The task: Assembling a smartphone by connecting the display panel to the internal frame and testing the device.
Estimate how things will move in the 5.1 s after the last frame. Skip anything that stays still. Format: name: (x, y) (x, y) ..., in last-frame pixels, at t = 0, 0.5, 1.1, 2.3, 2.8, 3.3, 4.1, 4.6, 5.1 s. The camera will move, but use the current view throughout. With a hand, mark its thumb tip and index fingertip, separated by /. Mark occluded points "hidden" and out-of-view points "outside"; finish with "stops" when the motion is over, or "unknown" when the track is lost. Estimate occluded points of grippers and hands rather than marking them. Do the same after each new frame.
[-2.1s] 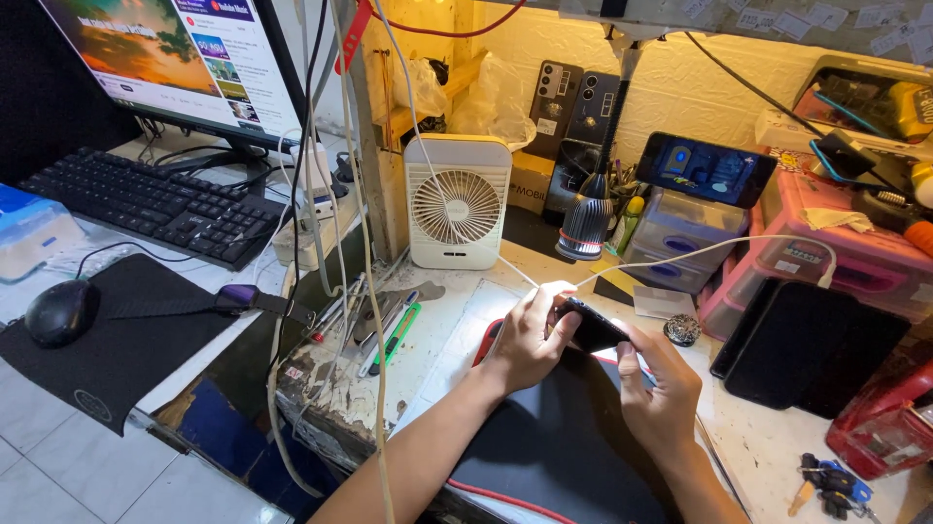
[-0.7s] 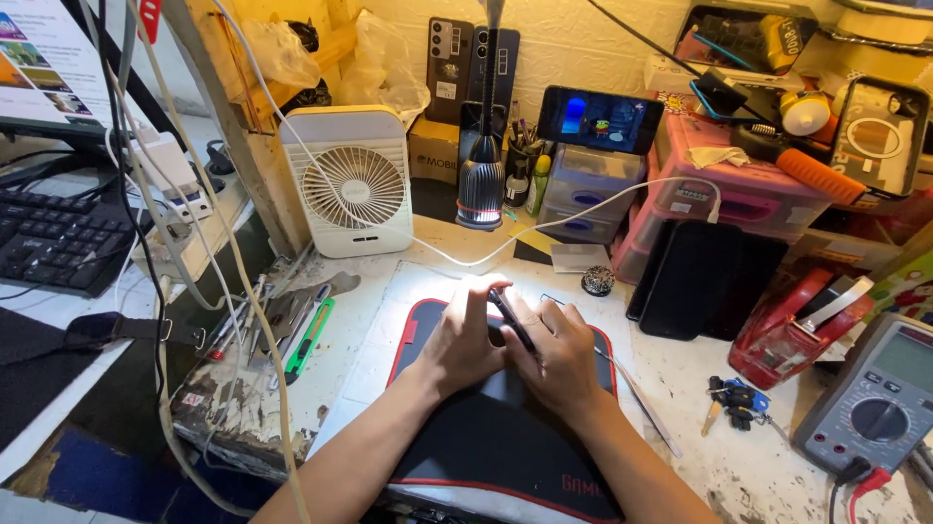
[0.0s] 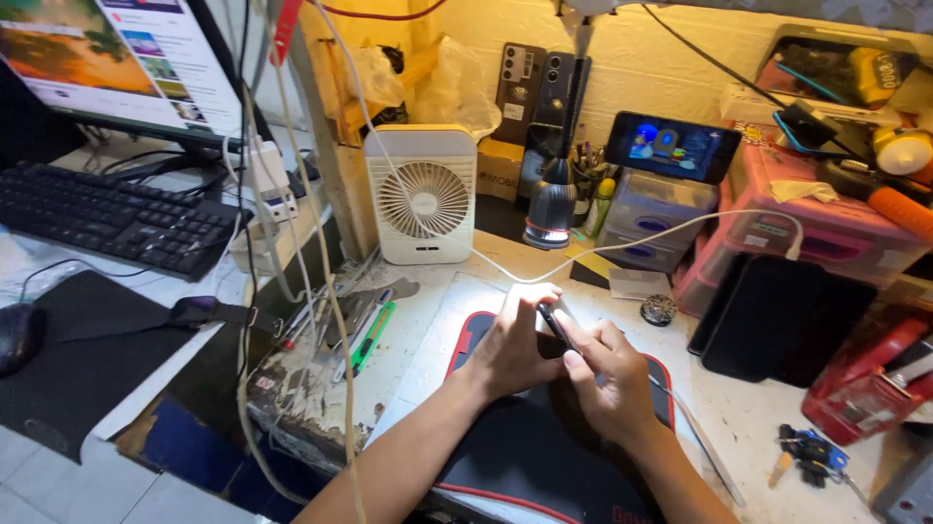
black smartphone: (558, 330) (555, 333) (560, 329) (560, 328) (556, 326) (559, 330) (584, 324) (556, 342) (552, 355)
left hand: (573, 358)/(551, 302) (566, 356)/(545, 305) (562, 344)/(561, 293) (563, 342)/(555, 283) (569, 343)/(553, 280) (565, 358)/(581, 277) (555, 318)/(563, 300) (556, 323)/(565, 324) (567, 329)/(562, 333)
right hand: (572, 356)/(560, 316) (581, 363)/(557, 318) (578, 356)/(564, 318) (583, 365)/(561, 315) (570, 358)/(559, 313) (585, 335)/(568, 319) (599, 330)/(607, 307) (584, 339)/(596, 305) (577, 337)/(571, 323)

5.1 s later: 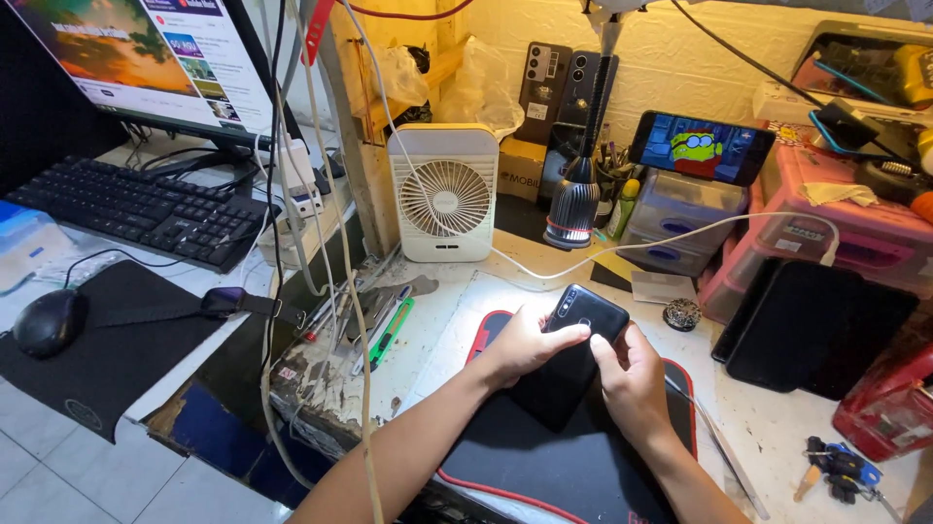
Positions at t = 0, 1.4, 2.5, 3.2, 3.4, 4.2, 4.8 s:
right hand: (596, 338)/(591, 324) (602, 322)/(595, 327) (596, 333)/(598, 336) (606, 333)/(603, 352) (602, 333)/(601, 355) (595, 319)/(587, 342) (591, 325)/(587, 336)

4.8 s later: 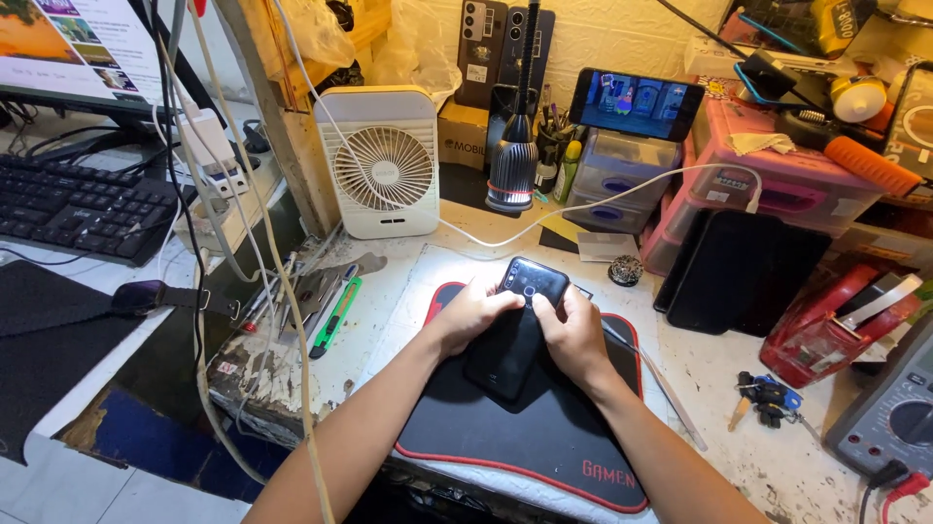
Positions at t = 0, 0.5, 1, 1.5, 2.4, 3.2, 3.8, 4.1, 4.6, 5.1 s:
black smartphone: (515, 329) (526, 316) (502, 324) (584, 180) (456, 130) (453, 128) (462, 136) stops
blue smartphone with cracked screen: (506, 119) (506, 119) (506, 119) (506, 119) (506, 119) (506, 119) (476, 131) (483, 90) (692, 282) (557, 345)
left hand: (522, 299)/(531, 301) (523, 293)/(523, 276) (532, 313)/(540, 342) (541, 315)/(549, 338) (531, 325)/(543, 337) (533, 320)/(546, 331) (532, 314)/(542, 332) (531, 315)/(542, 332) (528, 321)/(541, 328) (529, 328)/(556, 340)
right hand: (539, 288)/(536, 299) (545, 283)/(538, 301) (546, 304)/(542, 310) (635, 114)/(639, 155) (466, 100)/(467, 91) (471, 92)/(460, 73) (484, 119)/(496, 96) (515, 73)/(532, 64) (720, 199)/(728, 184) (598, 279)/(586, 280)

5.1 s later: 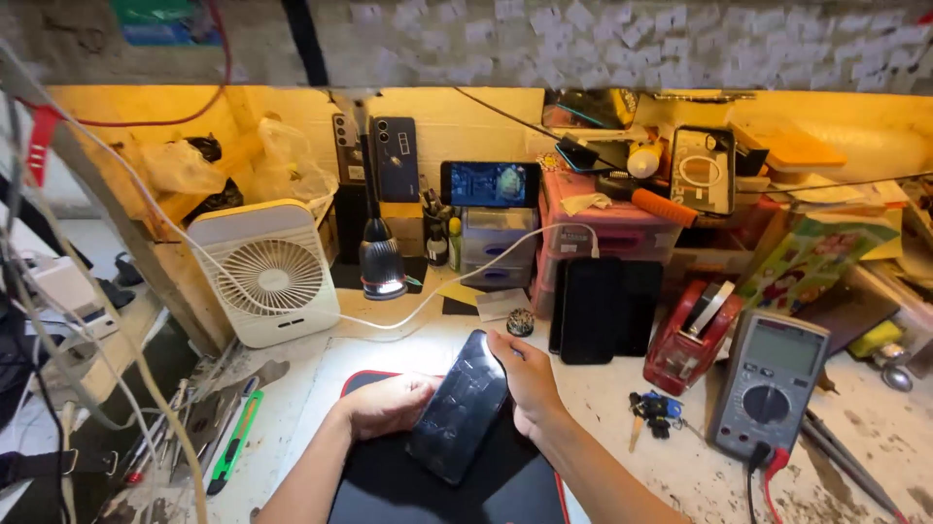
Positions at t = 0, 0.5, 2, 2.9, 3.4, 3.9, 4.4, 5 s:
blue smartphone with cracked screen: (461, 406) (446, 363) (398, 358) (372, 378) (372, 379) (382, 376) (463, 338) (445, 376)
left hand: (436, 396)/(469, 400) (391, 343)/(405, 331) (411, 352)/(387, 319) (362, 326)/(418, 323) (375, 326)/(416, 323) (362, 323)/(418, 347) (420, 360)/(438, 386) (445, 410)/(455, 365)
right hand: (490, 334)/(484, 337) (503, 349)/(505, 335) (451, 391)/(441, 384) (425, 415)/(423, 415) (443, 404)/(431, 376) (443, 418)/(422, 377) (513, 341)/(507, 344) (508, 345)/(476, 347)

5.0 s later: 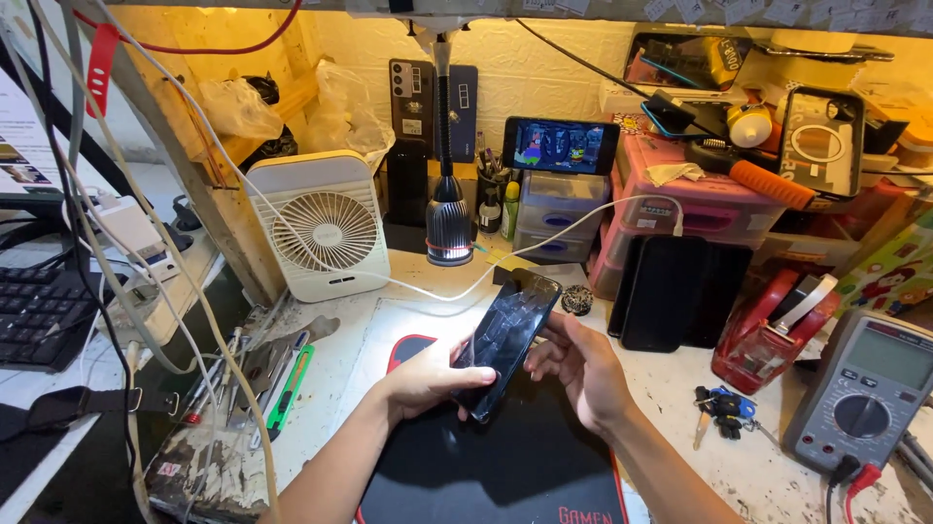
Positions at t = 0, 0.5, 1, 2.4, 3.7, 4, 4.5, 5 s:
blue smartphone with cracked screen: (504, 344) (499, 345) (501, 339) (513, 339) (515, 337) (515, 337) (510, 337) (505, 323)
left hand: (496, 378)/(505, 332) (496, 374)/(498, 313) (502, 378)/(482, 301) (511, 414)/(504, 315) (510, 416)/(507, 319) (508, 413)/(504, 317) (501, 410)/(497, 314) (494, 385)/(485, 296)
right hand: (567, 317)/(530, 315) (527, 350)/(511, 319) (533, 348)/(517, 320) (543, 342)/(533, 341) (544, 342)/(537, 344) (545, 342)/(536, 344) (541, 342)/(532, 343) (537, 333)/(521, 325)

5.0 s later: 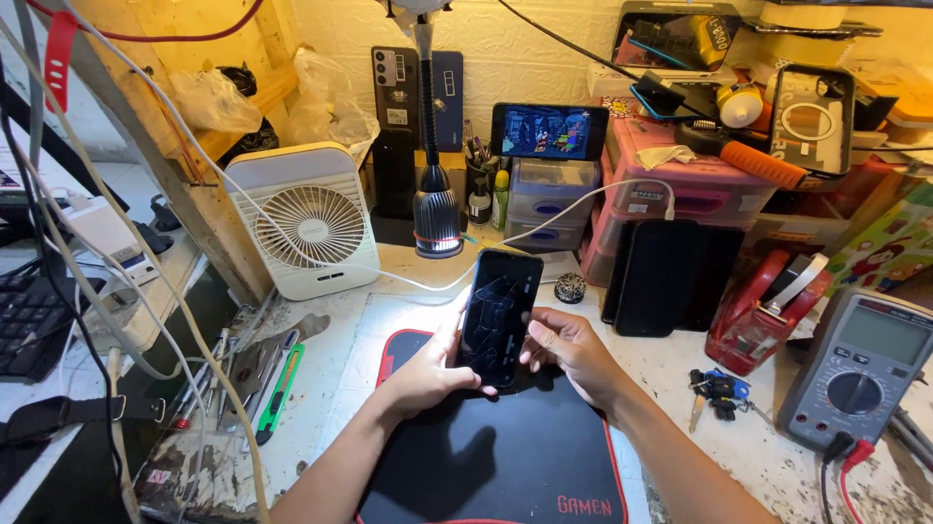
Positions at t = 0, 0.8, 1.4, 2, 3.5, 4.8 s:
left hand: (487, 381)/(476, 291) (504, 390)/(488, 290) (491, 386)/(480, 293) (482, 372)/(481, 301) (492, 372)/(503, 318) (505, 367)/(492, 305)
right hand: (529, 327)/(514, 320) (507, 346)/(507, 340) (513, 335)/(513, 347) (521, 334)/(513, 345) (511, 353)/(515, 338) (522, 338)/(530, 360)

